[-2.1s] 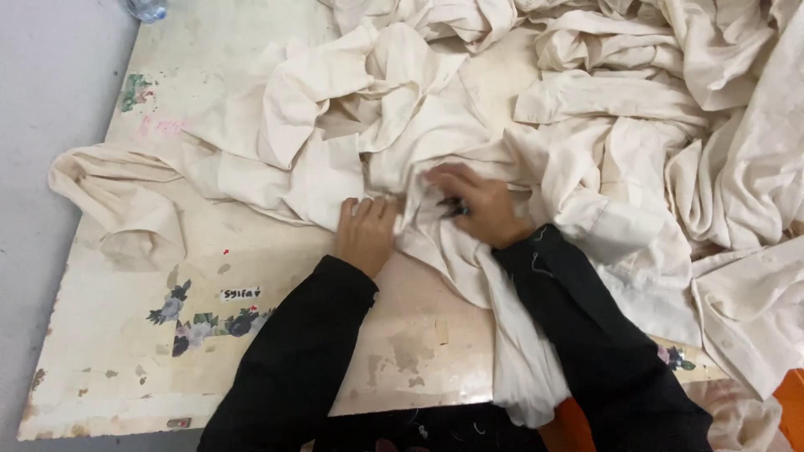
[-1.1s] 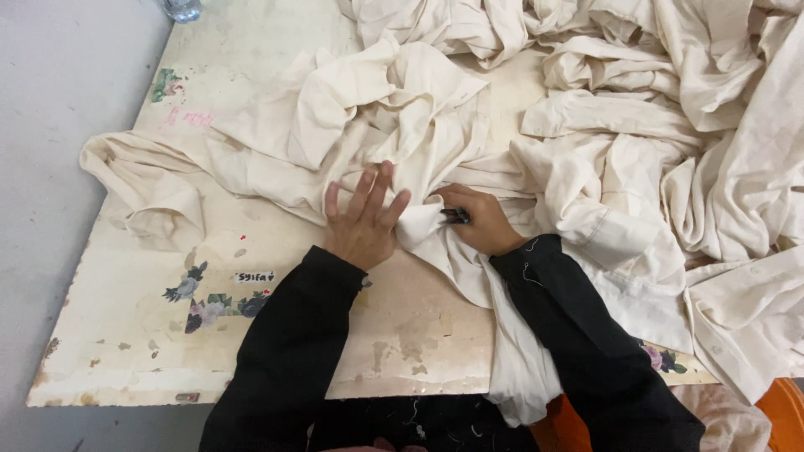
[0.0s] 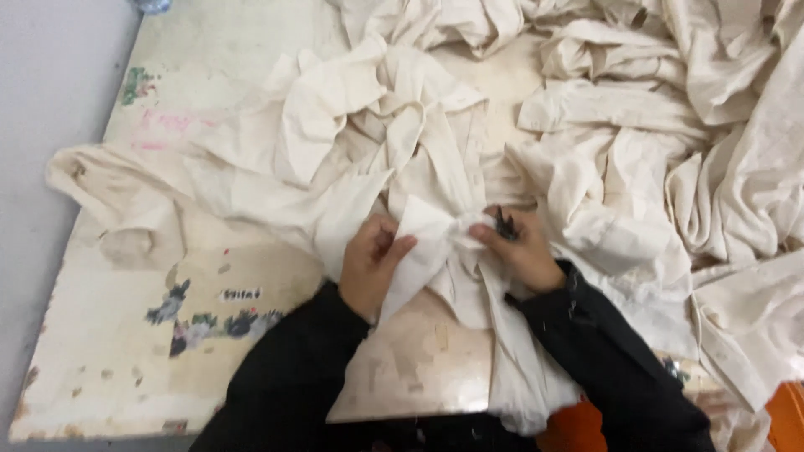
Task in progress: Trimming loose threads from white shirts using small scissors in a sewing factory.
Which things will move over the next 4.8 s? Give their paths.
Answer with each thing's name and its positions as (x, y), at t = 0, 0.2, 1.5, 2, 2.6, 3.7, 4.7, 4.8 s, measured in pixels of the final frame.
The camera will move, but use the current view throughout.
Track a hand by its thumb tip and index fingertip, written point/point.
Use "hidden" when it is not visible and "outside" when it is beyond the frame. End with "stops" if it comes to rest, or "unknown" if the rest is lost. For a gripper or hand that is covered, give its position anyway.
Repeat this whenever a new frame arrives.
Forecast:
off-white collared shirt: (358, 163) (359, 164) (379, 173) (350, 186) (349, 196) (350, 193) (367, 197) (366, 194)
black and teal thread snips: (505, 225) (510, 227) (599, 193) (530, 231) (454, 271) (505, 248) (510, 225) (503, 219)
left hand: (411, 233)/(399, 237) (407, 237)/(399, 244) (367, 254)/(399, 224) (396, 243)/(413, 258) (422, 274)/(422, 275) (392, 253)/(387, 239) (409, 261)/(392, 253) (410, 263)/(392, 258)
right hand: (463, 226)/(472, 222) (459, 219)/(459, 231) (569, 171)/(571, 184) (501, 200)/(506, 195) (418, 283)/(415, 259) (472, 226)/(483, 209) (477, 211)/(488, 206) (486, 203)/(513, 173)

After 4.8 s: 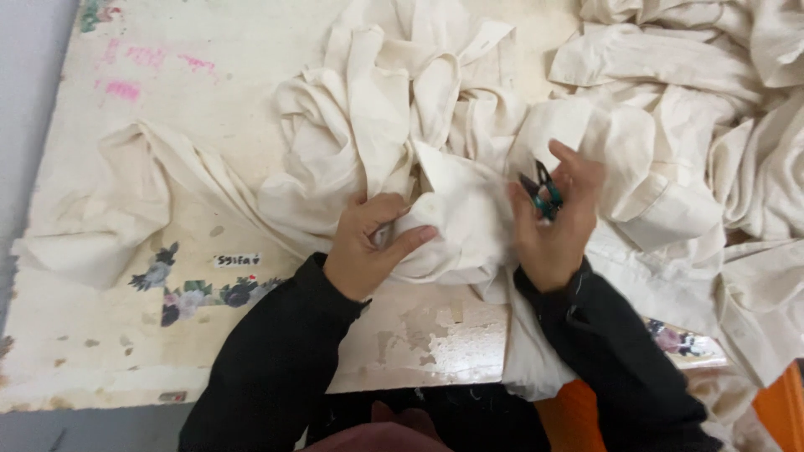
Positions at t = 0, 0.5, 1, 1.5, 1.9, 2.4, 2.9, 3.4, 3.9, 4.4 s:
off-white collared shirt: (383, 157) (399, 165) (405, 159) (406, 157) (406, 165) (390, 159) (390, 158) (388, 216) (385, 226) (396, 247)
black and teal thread snips: (543, 193) (491, 270) (500, 238) (494, 241) (513, 214) (448, 307) (491, 249) (519, 331) (543, 370) (426, 339)
left hand: (431, 238)/(410, 231) (458, 253)/(453, 252) (449, 243)/(437, 245) (454, 247)/(448, 245) (452, 260)/(447, 250) (367, 214)/(391, 188) (364, 239)/(335, 143) (237, 317)/(199, 253) (404, 314)/(408, 294) (367, 311)/(388, 280)
right hand: (523, 174)/(561, 141) (458, 244)/(451, 243) (482, 243)/(493, 218) (476, 238)/(479, 228) (461, 213)/(481, 158) (459, 315)/(418, 276) (472, 230)/(466, 209) (530, 326)/(516, 317) (527, 342)/(519, 348) (402, 335)/(401, 322)

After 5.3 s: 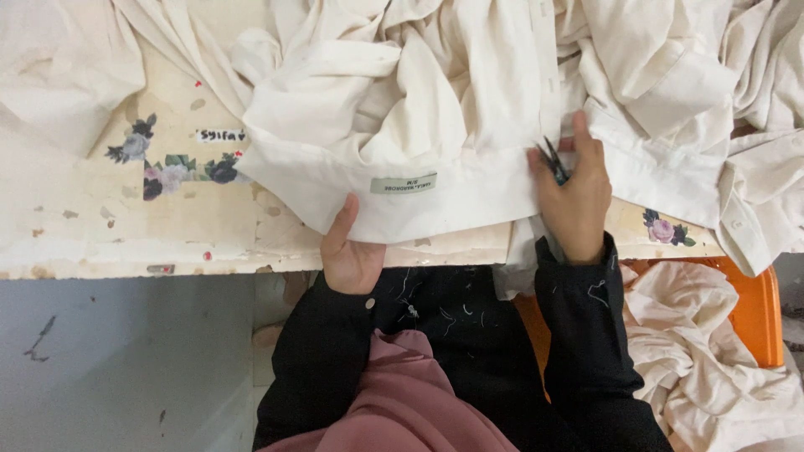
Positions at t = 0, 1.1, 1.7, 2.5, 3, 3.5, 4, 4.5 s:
off-white collared shirt: (389, 107) (384, 115) (369, 77) (334, 93) (378, 95) (372, 63) (386, 60) (359, 81)
black and teal thread snips: (553, 163) (552, 241) (474, 167) (699, 90) (800, 53) (640, 68) (695, 87) (578, 73)
left hand: (341, 197)/(348, 161) (409, 257)/(415, 241) (385, 190)/(401, 191) outside (337, 93)/(257, 51) outside outside (415, 74)/(422, 44)
right hand: (533, 152)/(579, 116) (504, 238)/(556, 176) (424, 185)/(417, 128) (627, 107)/(645, 75) outside (610, 69)/(633, 39) (682, 39)/(670, 43) (527, 73)/(553, 40)

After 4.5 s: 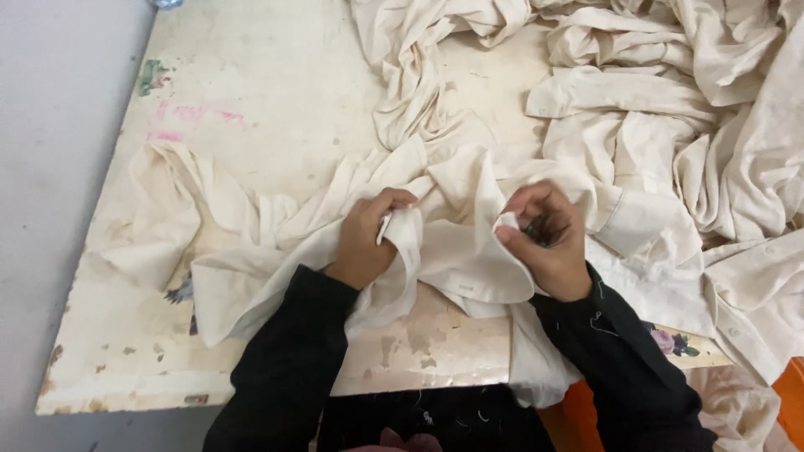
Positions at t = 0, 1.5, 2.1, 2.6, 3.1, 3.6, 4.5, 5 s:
off-white collared shirt: (364, 239) (396, 246) (395, 245) (391, 247) (393, 245) (391, 248) (381, 239) (394, 247)
black and teal thread snips: (538, 229) (561, 244) (574, 241) (565, 255) (531, 274) (543, 293) (518, 257) (628, 225)
left hand: (410, 225)/(414, 204) (495, 261)/(494, 271) (452, 278)/(469, 277) (471, 256)/(441, 204) (483, 261)/(470, 229) (469, 260)/(460, 227) (457, 255)/(393, 217) (469, 260)/(452, 240)
right hand: (496, 229)/(513, 205) (506, 254)/(522, 258) (527, 230)/(537, 254) (514, 244)/(518, 259) (495, 245)/(492, 242) (494, 271)/(486, 289) (511, 252)/(512, 236) (592, 199)/(601, 209)

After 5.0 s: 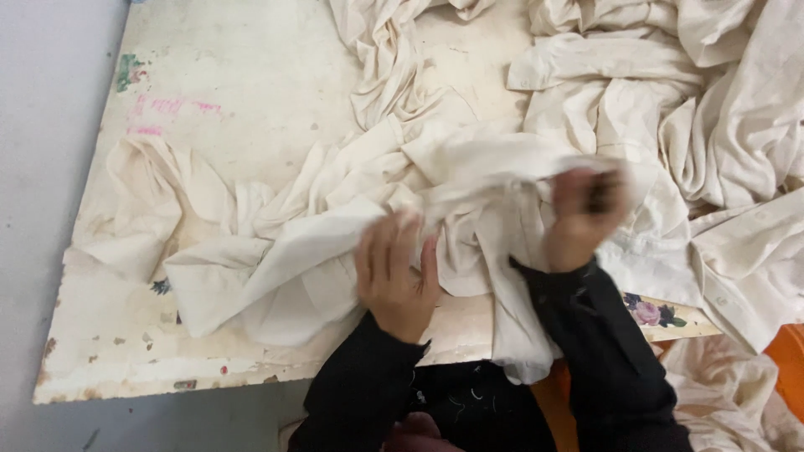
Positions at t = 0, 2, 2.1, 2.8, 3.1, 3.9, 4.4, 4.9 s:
off-white collared shirt: (364, 226) hidden (408, 181) (404, 153) (397, 147) (413, 152) (428, 149) (443, 144)
black and teal thread snips: (601, 192) hidden (689, 149) (519, 160) (458, 226) (491, 171) (512, 171) (504, 172)
left hand: (436, 235)/(417, 215) (281, 240)/(249, 204) (329, 241)/(311, 212) (350, 201)/(341, 200) (336, 193)/(336, 207) (319, 189)/(300, 179) (413, 284)/(408, 287) (444, 240)/(450, 231)

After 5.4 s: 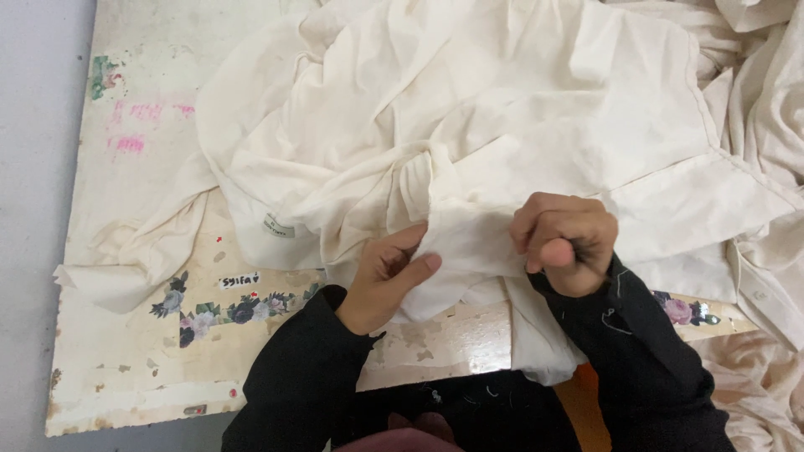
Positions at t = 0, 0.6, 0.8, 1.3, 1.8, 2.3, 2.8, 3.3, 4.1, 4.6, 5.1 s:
off-white collared shirt: (446, 151) (457, 159) (459, 160) (455, 163) (475, 179) (447, 230) (426, 205) (402, 222) (436, 219) (434, 263) (423, 277)
black and teal thread snips: (578, 252) (497, 256) (487, 272) (503, 314) (522, 286) (622, 218) (479, 191) (592, 167) (753, 29) (695, 346) (380, 348)
left hand: (446, 261)/(457, 221) (427, 282)/(457, 243) (415, 283)/(449, 258) (418, 293)/(455, 271) (265, 273)/(280, 278) (474, 423)/(479, 395) (386, 284)/(354, 259) (326, 241)/(295, 230) (229, 173)/(204, 202) (304, 391)/(314, 368) (342, 265)/(312, 237)
right hand: (519, 249)/(513, 256) (456, 264)/(451, 218) (450, 259)/(444, 256) (461, 289)/(453, 284) (487, 258)/(486, 247) (595, 178)/(575, 167) (474, 197)/(475, 180) (545, 185)/(533, 158) (696, 18)/(732, 30) (664, 328)/(664, 327) (364, 359)/(353, 313)

